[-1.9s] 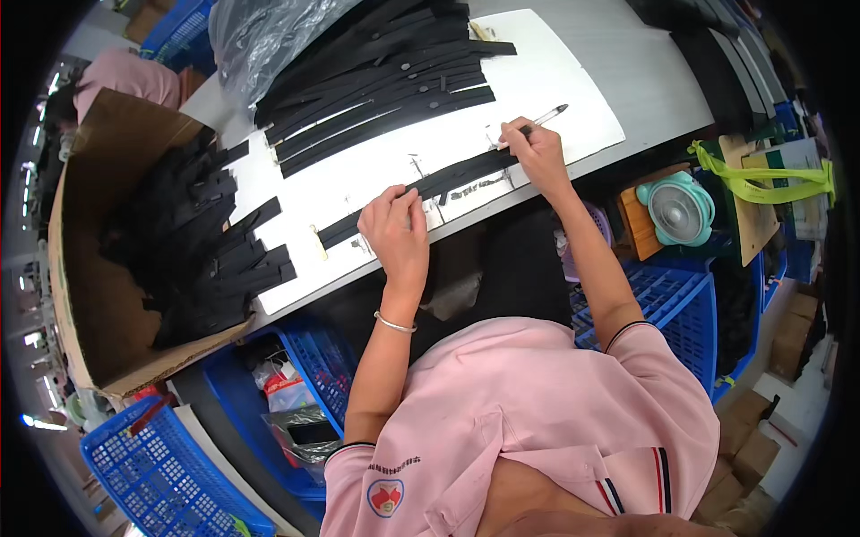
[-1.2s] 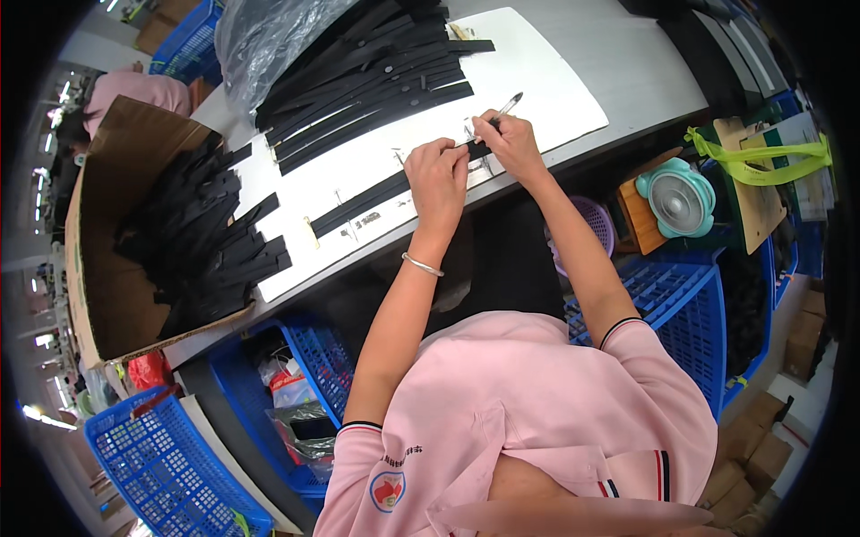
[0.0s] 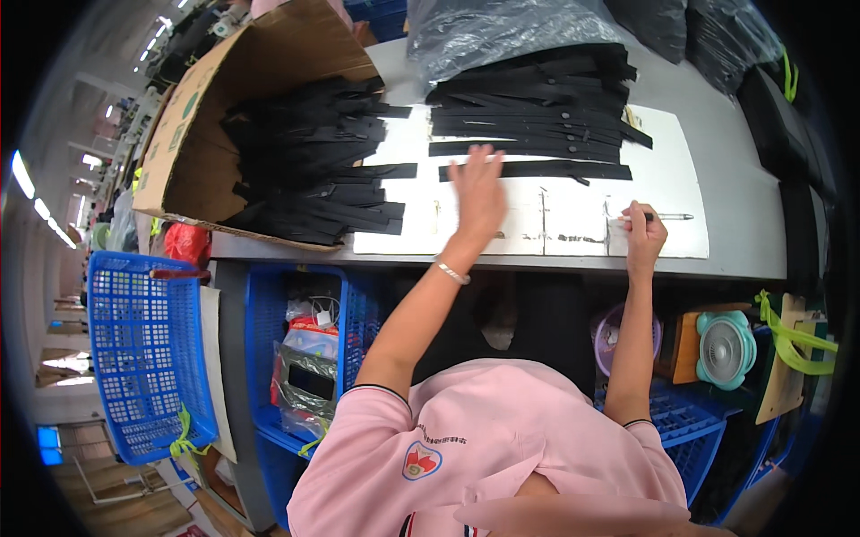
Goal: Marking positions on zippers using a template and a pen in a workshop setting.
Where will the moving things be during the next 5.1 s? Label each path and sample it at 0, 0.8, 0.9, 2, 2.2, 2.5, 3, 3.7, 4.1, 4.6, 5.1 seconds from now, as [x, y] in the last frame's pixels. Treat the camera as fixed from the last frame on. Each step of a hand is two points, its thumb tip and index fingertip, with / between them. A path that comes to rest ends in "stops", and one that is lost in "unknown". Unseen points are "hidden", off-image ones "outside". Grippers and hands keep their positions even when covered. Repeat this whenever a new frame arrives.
marking pen: [654, 217] [652, 220] [634, 222] [638, 277] [640, 275] [586, 245] [518, 211] [514, 215] [588, 209] [579, 214] [570, 214]
black zipper: [343, 173] [467, 217] [492, 219] [535, 221] [534, 221] [529, 222] [537, 222] stops
left hand: [492, 185]/[499, 156] [534, 221]/[531, 211] [557, 223]/[553, 211] [490, 253]/[475, 220] [483, 252]/[466, 219] [485, 252]/[466, 218] [489, 252]/[470, 217] [488, 251]/[470, 218] [485, 252]/[467, 219] [540, 265]/[534, 226] [534, 261]/[531, 229]
right hand: [634, 203]/[625, 214] [627, 202]/[621, 197] [618, 209]/[621, 197] [632, 249]/[639, 228] [636, 248]/[641, 226] [553, 221]/[554, 212] [490, 210]/[491, 210] [487, 220]/[491, 228] [559, 202]/[555, 208] [554, 207]/[553, 212] [547, 217]/[549, 225]

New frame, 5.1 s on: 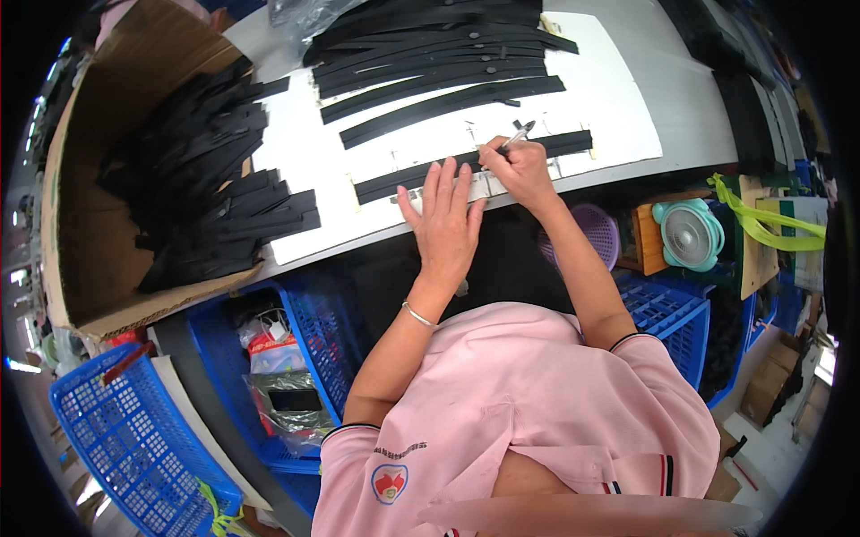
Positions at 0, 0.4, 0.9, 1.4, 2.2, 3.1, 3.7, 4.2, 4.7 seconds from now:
marking pen: [508, 142] [602, 129] [589, 133] [576, 135] [611, 140] [610, 132] [613, 129] [609, 130] [590, 127]
black zipper: [473, 161] [475, 161] [467, 164] [465, 165] [472, 161] [465, 113] stops
left hand: [480, 203]/[468, 169] [477, 203]/[466, 169] [540, 170]/[537, 150] [540, 157]/[539, 147] [533, 176]/[529, 144] [315, 202]/[313, 193] [298, 205]/[296, 197] [513, 168]/[529, 132] outside/[583, 529]
right hand: [483, 151]/[486, 158] [570, 121]/[561, 130] [561, 126]/[554, 133] [552, 131]/[549, 139] [581, 132]/[573, 142] [581, 121]/[569, 124] [585, 120]/[573, 122] [580, 114]/[571, 106] [576, 118]/[567, 110]

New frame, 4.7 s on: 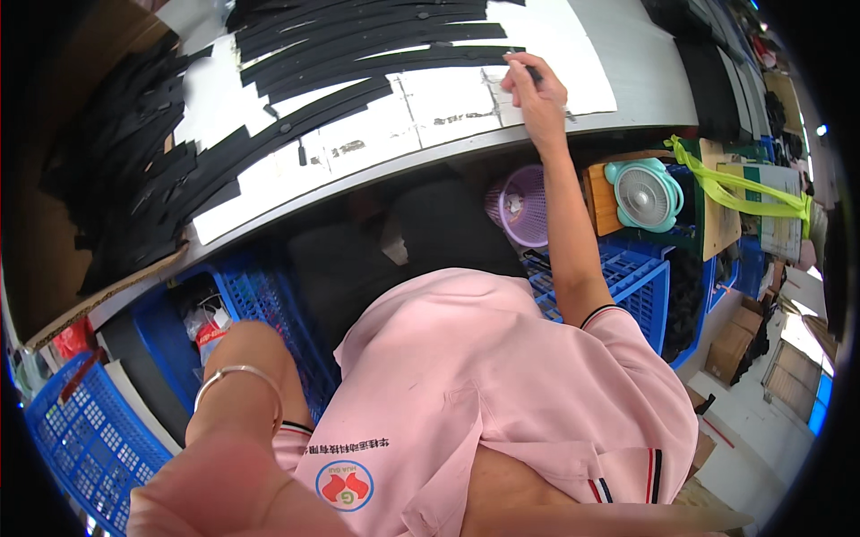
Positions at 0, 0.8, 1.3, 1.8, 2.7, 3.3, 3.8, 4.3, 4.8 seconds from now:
marking pen: [529, 74] [418, 144] [489, 131] [555, 136] [496, 122] [368, 108] [367, 113] [382, 157] [439, 133]
black zipper: [289, 128] [270, 160] [248, 195] [309, 148] [315, 121] [304, 126] [317, 120] [323, 109] [332, 105]
right hand: [514, 65]/[504, 57] [409, 117]/[394, 103] [469, 114]/[463, 95] [534, 111]/[536, 90] [449, 103]/[439, 91] [333, 121]/[331, 118] [335, 129]/[339, 137] [350, 130]/[340, 121] [420, 112]/[417, 97]

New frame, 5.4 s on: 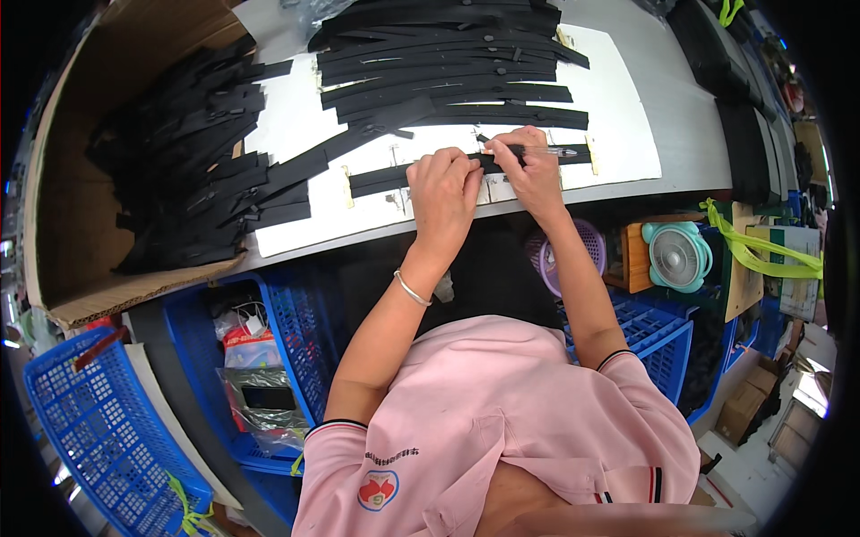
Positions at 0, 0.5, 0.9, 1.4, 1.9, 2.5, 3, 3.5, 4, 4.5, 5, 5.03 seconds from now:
marking pen: [528, 150] [521, 156] [518, 159] [593, 140] [576, 143] [574, 143] [577, 159] [548, 129] [552, 204] [587, 201] [579, 187] [571, 184]
black zipper: [478, 162] [477, 163] [473, 161] [469, 166] [462, 167] [457, 167] [462, 166] [470, 109] [464, 120] stops
black zipper: [337, 145] [337, 145] [337, 145] [337, 145] [337, 145] [337, 145] [321, 156] [462, 94] hidden hidden hidden hidden
black zipper: hidden hidden hidden hidden hidden hidden hidden [256, 198] [427, 182] [474, 160] [467, 160] [466, 160]
left hand: [478, 173]/[475, 165] [474, 172]/[473, 167] [474, 173]/[473, 166] [470, 175]/[470, 169] [534, 165]/[536, 154] [531, 165]/[535, 154] [369, 144]/[356, 125] [397, 130]/[393, 113] [493, 154]/[493, 143] [441, 197]/[429, 169] [407, 209]/[379, 179] [407, 209]/[378, 179]
right hand: [493, 147]/[492, 147] [486, 151]/[489, 153] [485, 159]/[490, 168] [568, 131]/[558, 139] [556, 134]/[552, 140] [550, 144]/[550, 153] [541, 145]/[545, 137] [516, 118]/[539, 97] [538, 174]/[548, 160] [576, 173]/[584, 153] [546, 157]/[545, 145] [530, 155]/[526, 144]

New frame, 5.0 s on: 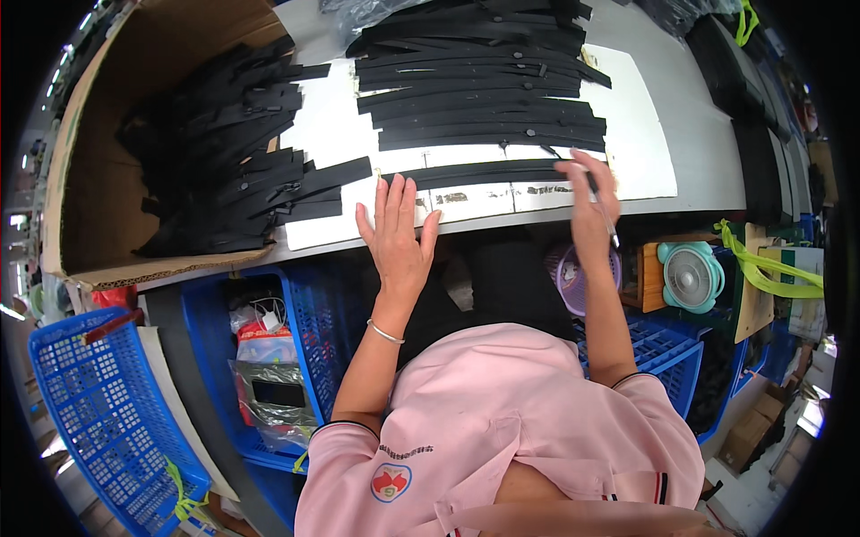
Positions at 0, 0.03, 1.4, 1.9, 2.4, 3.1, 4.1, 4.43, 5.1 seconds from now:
marking pen: [599, 201] [592, 198] [465, 163] [544, 160] [547, 156] [538, 161] [602, 156] [593, 157] [592, 157]
left hand: [435, 215]/[410, 184] [435, 215]/[410, 184] [440, 213]/[415, 183] [438, 216]/[413, 185] [510, 209]/[497, 178] [505, 209]/[497, 178] [565, 176]/[564, 167] stops
right hand: [569, 171]/[568, 160] [554, 169]/[551, 159] [442, 175]/[447, 180] [524, 151]/[523, 160] [517, 154]/[516, 161] [515, 165]/[516, 173] [578, 149]/[573, 157] [573, 152]/[573, 159] [572, 161]/[572, 168]

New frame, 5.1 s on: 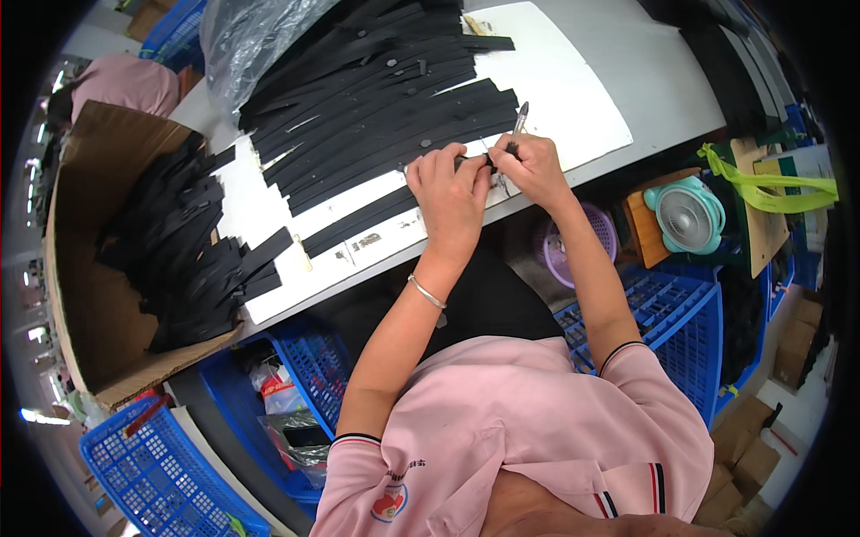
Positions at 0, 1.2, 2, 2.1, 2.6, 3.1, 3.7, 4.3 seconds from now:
marking pen: [513, 137] [543, 136] [510, 221] [539, 213] [561, 194] [421, 191] [377, 185] [372, 191]
black zipper: [404, 199] [393, 148] [387, 142] stops
black zipper: [231, 275] [228, 283] [372, 221] [388, 209] [391, 208] [367, 225] [372, 222] [377, 219]
left hand: [485, 171]/[479, 159] [276, 256]/[271, 247] [448, 187]/[448, 172] [428, 207]/[427, 187] [371, 253]/[343, 229] [372, 250]/[343, 229] unknown
right hand: [490, 151]/[496, 158] [505, 133]/[496, 126] [489, 197]/[486, 172] [518, 180]/[515, 156] [545, 163]/[538, 145] [383, 196]/[380, 193] [348, 208]/[357, 202] [354, 216]/[362, 217]

